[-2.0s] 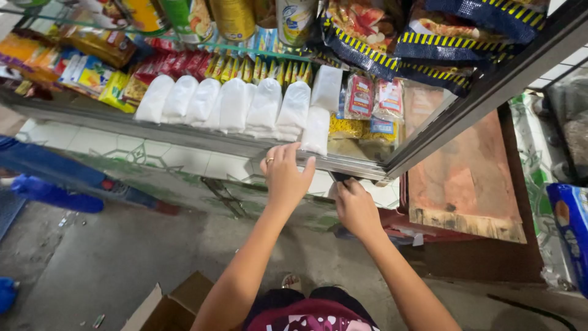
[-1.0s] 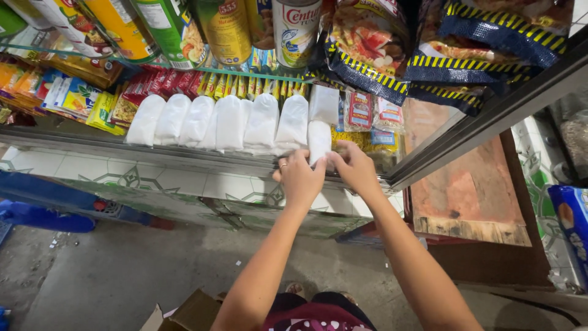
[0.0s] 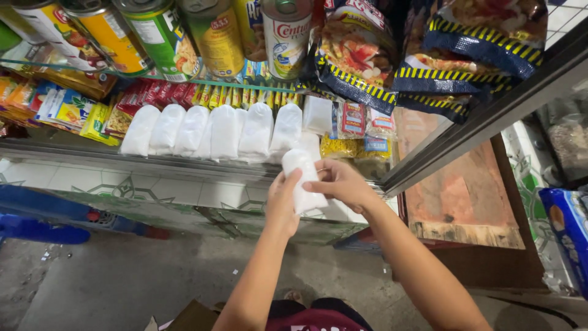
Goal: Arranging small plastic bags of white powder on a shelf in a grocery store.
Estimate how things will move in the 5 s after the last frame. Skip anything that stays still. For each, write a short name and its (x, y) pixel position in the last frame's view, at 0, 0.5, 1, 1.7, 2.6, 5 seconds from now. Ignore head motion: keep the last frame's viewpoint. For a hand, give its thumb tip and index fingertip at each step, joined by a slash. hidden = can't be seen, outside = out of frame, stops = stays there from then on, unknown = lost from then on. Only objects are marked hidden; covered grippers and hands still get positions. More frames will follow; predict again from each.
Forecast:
small bag of white powder: (304, 180) (278, 189) (271, 197) (336, 223) outside hidden
small bag of white powder: (318, 114) (313, 111) (310, 109) (385, 196) outside outside
left hand: (296, 172)/(301, 165) (278, 183)/(280, 172) (274, 196)/(273, 184) (333, 219)/(335, 212) outside unknown
right hand: (309, 184)/(307, 172) (312, 104)/(327, 108) (301, 113)/(322, 110) (365, 200)/(375, 189) outside outside

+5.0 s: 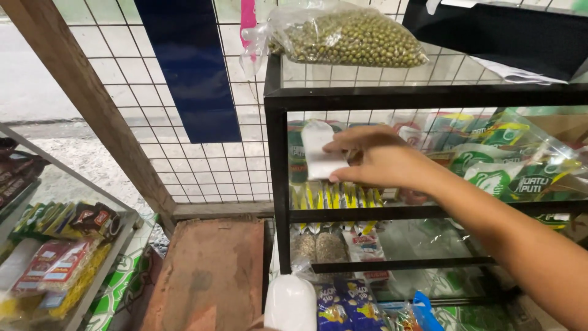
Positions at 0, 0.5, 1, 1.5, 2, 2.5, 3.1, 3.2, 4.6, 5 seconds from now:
small bag of white powder: hidden hidden (314, 286) (356, 225) (310, 128) (308, 130) (308, 127) (309, 130) (310, 125) hidden
small bag of white powder: (322, 150) (305, 132) (301, 128) (301, 128) hidden hidden hidden hidden hidden hidden
right hand: (332, 180)/(325, 150) (303, 142)/(303, 123) (333, 179)/(338, 181) (367, 222)/(350, 207) (309, 101)/(322, 112) (302, 99)/(315, 119) (304, 92)/(317, 111) (307, 94)/(318, 109) (309, 157)/(311, 125) outside/(310, 283)

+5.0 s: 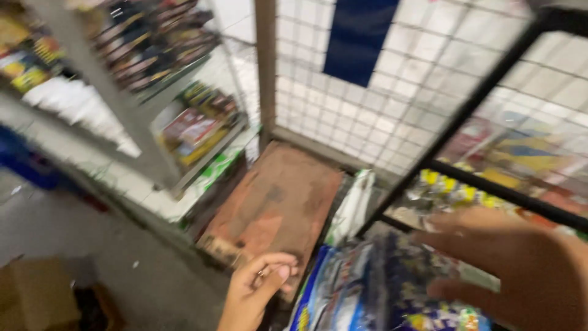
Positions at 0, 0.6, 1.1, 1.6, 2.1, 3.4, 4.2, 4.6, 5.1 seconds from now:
small bag of white powder: hidden (105, 111) (105, 111) (105, 111) (116, 120) (53, 138) (22, 146) (15, 143) (18, 139)
small bag of white powder: hidden (89, 105) (89, 105) (89, 105) (89, 105) (89, 105) (95, 116) (96, 118) (61, 135)
left hand: (283, 270)/(289, 261) (101, 286)/(134, 284) (74, 255)/(96, 250) (75, 212)/(94, 209) (57, 183)/(75, 180) (77, 154)/(97, 145) (51, 156)/(71, 151) (43, 152)/(66, 151) (44, 145)/(67, 146)
right hand: (437, 276)/(425, 229) (77, 322)/(98, 276) (95, 208)/(100, 195) (117, 151)/(125, 145) (126, 125)/(145, 132) (80, 151)/(88, 140) (104, 112)/(128, 118) (102, 118)/(126, 112) (74, 139)/(97, 126)

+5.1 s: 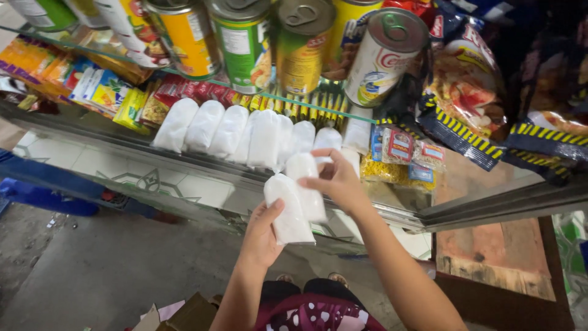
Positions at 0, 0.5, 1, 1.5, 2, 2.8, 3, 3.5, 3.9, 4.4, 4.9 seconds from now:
small bag of white powder: (288, 210) (289, 219) (293, 224) (311, 240) (397, 270) outside outside outside outside outside outside
small bag of white powder: (307, 185) (302, 200) (305, 204) (319, 224) (385, 236) outside outside outside outside outside outside
small bag of white powder: (327, 144) (327, 144) (330, 150) (340, 166) (455, 280) outside outside outside outside outside outside
left hand: (276, 202)/(290, 193) (278, 211)/(286, 198) (281, 216)/(289, 203) (296, 233)/(300, 219) (372, 273)/(367, 250) outside outside outside outside outside outside
right hand: (303, 183)/(311, 156) (339, 157)/(340, 153) (324, 150)/(339, 144) (335, 172)/(354, 158) (415, 286)/(430, 255) outside outside outside outside outside outside

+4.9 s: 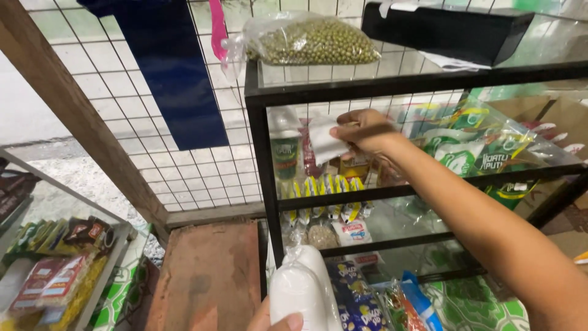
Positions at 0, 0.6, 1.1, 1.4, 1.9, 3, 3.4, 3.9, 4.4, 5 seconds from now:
small bag of white powder: (295, 303) (295, 267) (297, 262) (304, 257) (319, 213) (299, 237) stops
small bag of white powder: (312, 273) (315, 236) (314, 229) (320, 220) (351, 183) (316, 115) stops
small bag of white powder: (327, 140) (316, 134) (305, 119) (303, 120) (312, 118) hidden hidden hidden hidden hidden
left hand: (292, 309)/(299, 272) (292, 273)/(304, 240) (294, 271)/(302, 241) (298, 262)/(309, 231) (314, 203)/(324, 184) (298, 231)/(306, 207) stops
right hand: (332, 132)/(339, 125) (321, 153)/(315, 130) (303, 133)/(307, 124) (303, 132)/(318, 131) (343, 178)/(327, 176) (327, 91)/(326, 94) (314, 100)/(326, 110) (322, 104)/(318, 99) (325, 94)/(322, 94) (313, 116)/(312, 91)

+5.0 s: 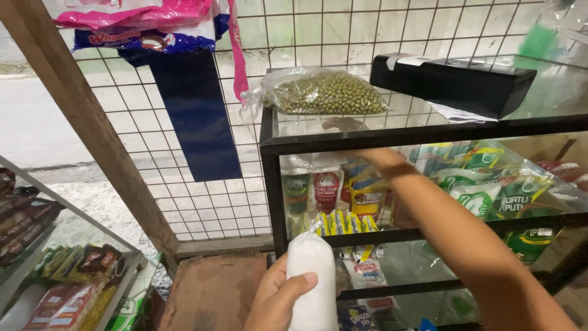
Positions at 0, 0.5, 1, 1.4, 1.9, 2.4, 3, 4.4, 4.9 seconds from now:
small bag of white powder: (311, 280) (309, 282) (311, 282) (326, 269) (341, 233) (304, 157) (305, 160) (321, 150) hidden
left hand: (311, 276)/(319, 248) (309, 276)/(318, 250) (311, 275)/(319, 248) (324, 257)/(330, 232) (341, 246)/(337, 223) (333, 255)/(336, 233) (338, 267)/(345, 257) outside outside
right hand: (325, 151)/(325, 127) (317, 168)/(315, 166) (294, 169)/(295, 139) (308, 177)/(315, 173) (338, 210)/(333, 208) (318, 129)/(318, 127) (288, 114)/(289, 94) (328, 205)/(337, 189) outside

